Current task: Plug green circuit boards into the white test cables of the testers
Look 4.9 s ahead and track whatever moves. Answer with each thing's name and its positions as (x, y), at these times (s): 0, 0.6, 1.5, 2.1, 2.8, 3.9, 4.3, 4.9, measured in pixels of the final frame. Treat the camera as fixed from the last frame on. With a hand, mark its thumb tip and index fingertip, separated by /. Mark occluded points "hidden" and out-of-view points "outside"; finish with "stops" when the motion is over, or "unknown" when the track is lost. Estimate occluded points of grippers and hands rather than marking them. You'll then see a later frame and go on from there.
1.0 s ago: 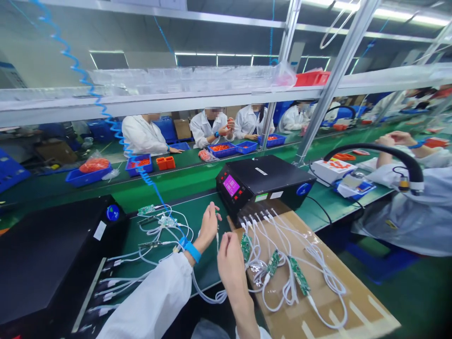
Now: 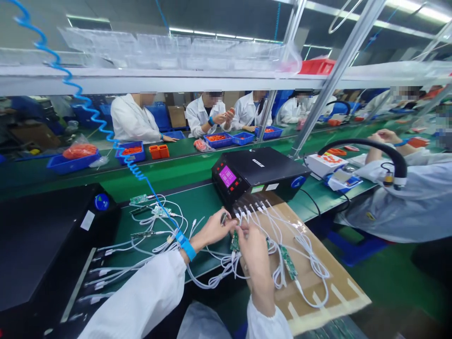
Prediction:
green circuit board: (224, 218) (242, 225) hidden hidden hidden hidden hidden hidden
green circuit board: (234, 241) (236, 233) (238, 221) (214, 215) (249, 229) hidden hidden hidden
green circuit board: (266, 249) (266, 249) (266, 249) (266, 249) (263, 253) (267, 221) hidden hidden
stack of green circuit boards: hidden hidden (238, 221) (215, 215) (249, 229) (266, 221) (248, 206) (271, 228)
white test cable: (278, 275) (278, 275) (278, 275) (278, 275) (267, 285) (281, 260) (274, 268) (271, 279)
white test cable: (315, 264) (315, 264) (315, 264) (315, 264) (315, 264) (315, 264) (315, 264) (304, 238)
left hand: (236, 220)/(232, 220) (253, 217)/(252, 231) (233, 199)/(240, 210) (209, 192)/(216, 205) (267, 222)/(260, 233) (277, 209)/(276, 217) (255, 193)/(252, 199) (286, 227)/(280, 227)
right hand: (241, 227)/(239, 230) (255, 226)/(250, 236) (238, 240)/(235, 247) (230, 247)/(229, 240) (272, 246)/(267, 250) (266, 264)/(262, 272) (254, 285)/(252, 297) (285, 242)/(285, 250)

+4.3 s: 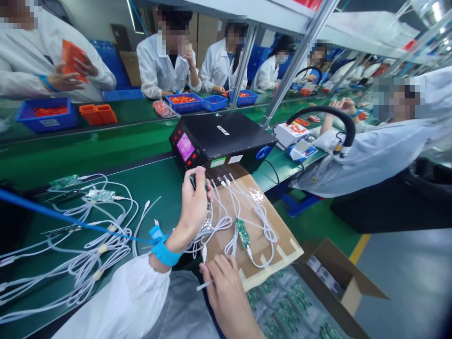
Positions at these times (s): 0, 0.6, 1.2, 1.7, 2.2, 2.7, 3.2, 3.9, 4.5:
green circuit board: (243, 233) (243, 233) (251, 213) hidden hidden hidden hidden hidden hidden
stack of green circuit boards: (199, 184) (227, 203) (252, 212) (245, 207) (249, 251) (255, 336) outside outside outside
white test cable: (268, 230) (258, 208) (257, 238) (251, 228) (240, 222) (262, 226) stops
left hand: (207, 167)/(207, 175) (242, 202)/(237, 201) (264, 204)/(262, 217) (252, 187)/(249, 198) unknown
right hand: (205, 263)/(203, 274) (241, 215)/(241, 222) (266, 209)/(260, 222) (253, 226)/(251, 235) (232, 233)/(237, 227) outside/(246, 302) outside outside outside

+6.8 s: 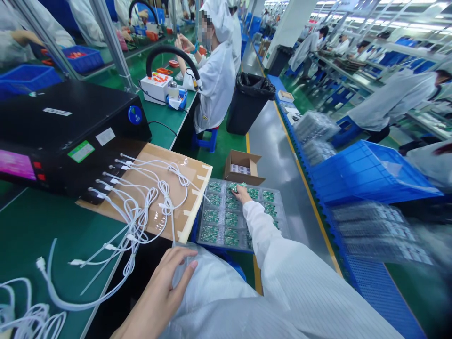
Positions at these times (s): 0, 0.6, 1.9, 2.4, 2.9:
left hand: (194, 263)/(196, 255) (196, 263)/(199, 256) (198, 261)/(202, 256) (196, 263)/(200, 255) (185, 254)/(189, 248)

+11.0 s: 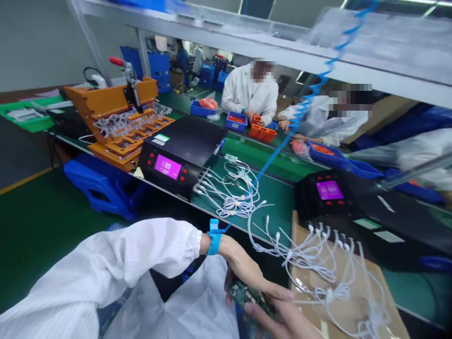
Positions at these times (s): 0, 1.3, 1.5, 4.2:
stack of green circuit boards: (249, 299) (305, 204) (287, 182) hidden
white test cable: (272, 251) (294, 240) (289, 238) (262, 219)
right hand: (250, 308)/(243, 288) (302, 231)/(293, 230) (283, 205)/(276, 207) (276, 187)/(268, 193)

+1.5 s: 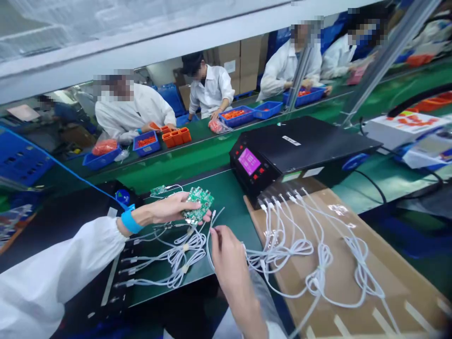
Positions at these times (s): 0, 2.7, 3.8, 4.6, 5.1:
stack of green circuit boards: (198, 204) hidden (194, 196) (197, 204) (198, 208)
white test cable: (247, 259) (208, 267) (206, 272) (201, 271) (202, 273)
right hand: (216, 230)/(213, 236) (198, 214)/(202, 217) (210, 209)/(215, 198) (207, 205)/(208, 200) (206, 207)/(206, 203)

